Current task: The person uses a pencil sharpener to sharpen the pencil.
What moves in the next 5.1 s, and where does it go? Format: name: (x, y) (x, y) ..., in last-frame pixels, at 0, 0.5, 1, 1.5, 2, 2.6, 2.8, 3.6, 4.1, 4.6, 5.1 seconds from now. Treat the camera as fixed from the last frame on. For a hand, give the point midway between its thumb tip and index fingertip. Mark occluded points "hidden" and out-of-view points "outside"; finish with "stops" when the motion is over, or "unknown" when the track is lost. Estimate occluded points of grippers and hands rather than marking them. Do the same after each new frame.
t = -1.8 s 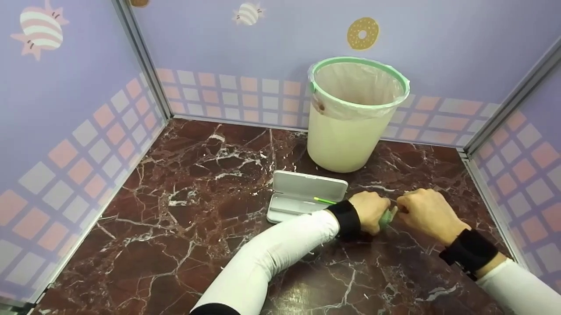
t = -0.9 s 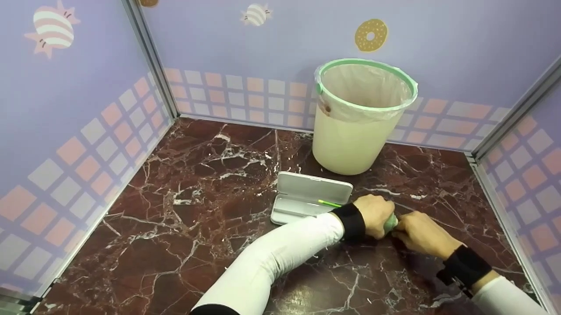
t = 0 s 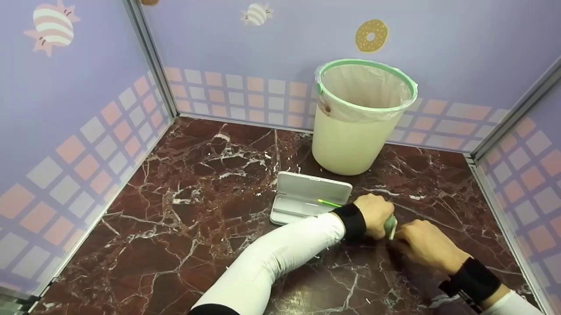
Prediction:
right hand: (393, 242) (405, 236) (406, 230) (403, 226) (409, 221) (404, 216) (405, 213) (396, 220) (397, 223) (398, 231) (397, 238)

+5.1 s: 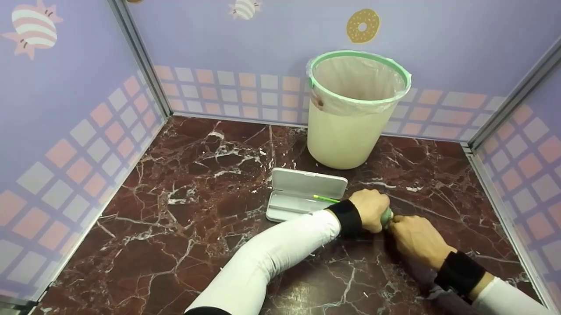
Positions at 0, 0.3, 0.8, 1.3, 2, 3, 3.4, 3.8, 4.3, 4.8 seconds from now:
right hand: (394, 231) (392, 234) (401, 220) (398, 209) (396, 204) (396, 213) (397, 216) (394, 219) (392, 230) (391, 233)

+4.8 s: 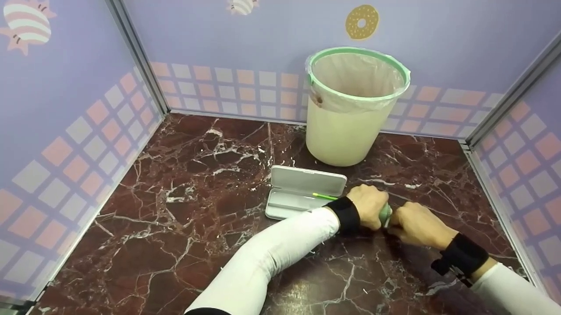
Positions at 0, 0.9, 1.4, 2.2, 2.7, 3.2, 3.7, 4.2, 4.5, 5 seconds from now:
right hand: (390, 230) (401, 220) (403, 218) (400, 202) (396, 203) (394, 208) (397, 211) (393, 222) (392, 226) (390, 228)

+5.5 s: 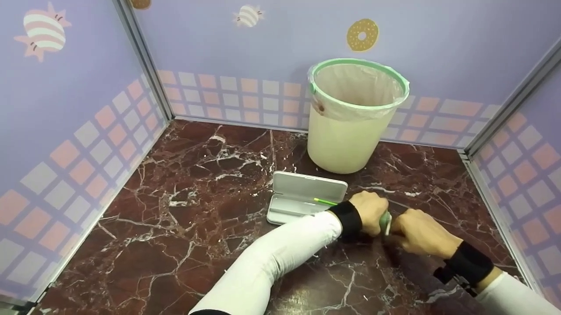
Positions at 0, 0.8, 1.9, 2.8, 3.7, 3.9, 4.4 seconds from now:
right hand: (390, 238) (399, 225) (400, 218) (401, 206) (393, 225) (392, 230) (394, 234)

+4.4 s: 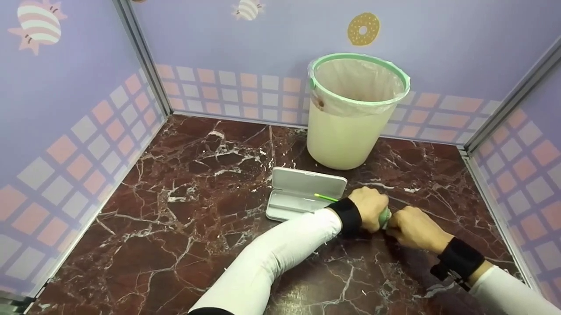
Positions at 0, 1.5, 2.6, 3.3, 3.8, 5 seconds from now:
right hand: (393, 230) (401, 227) (402, 218) (403, 210) (402, 209) (395, 217)

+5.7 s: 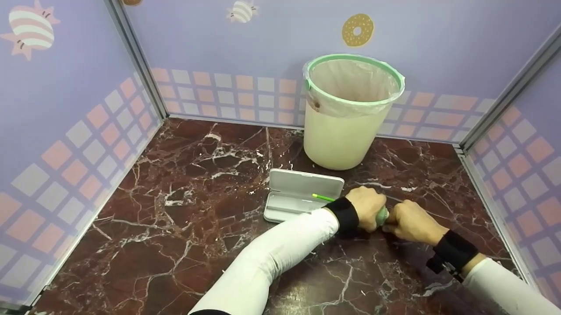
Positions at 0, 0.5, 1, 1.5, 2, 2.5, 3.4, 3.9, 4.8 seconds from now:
right hand: (387, 228) (389, 231) (393, 230) (401, 224) (400, 221) (400, 217) (400, 214) (401, 211) (392, 204)

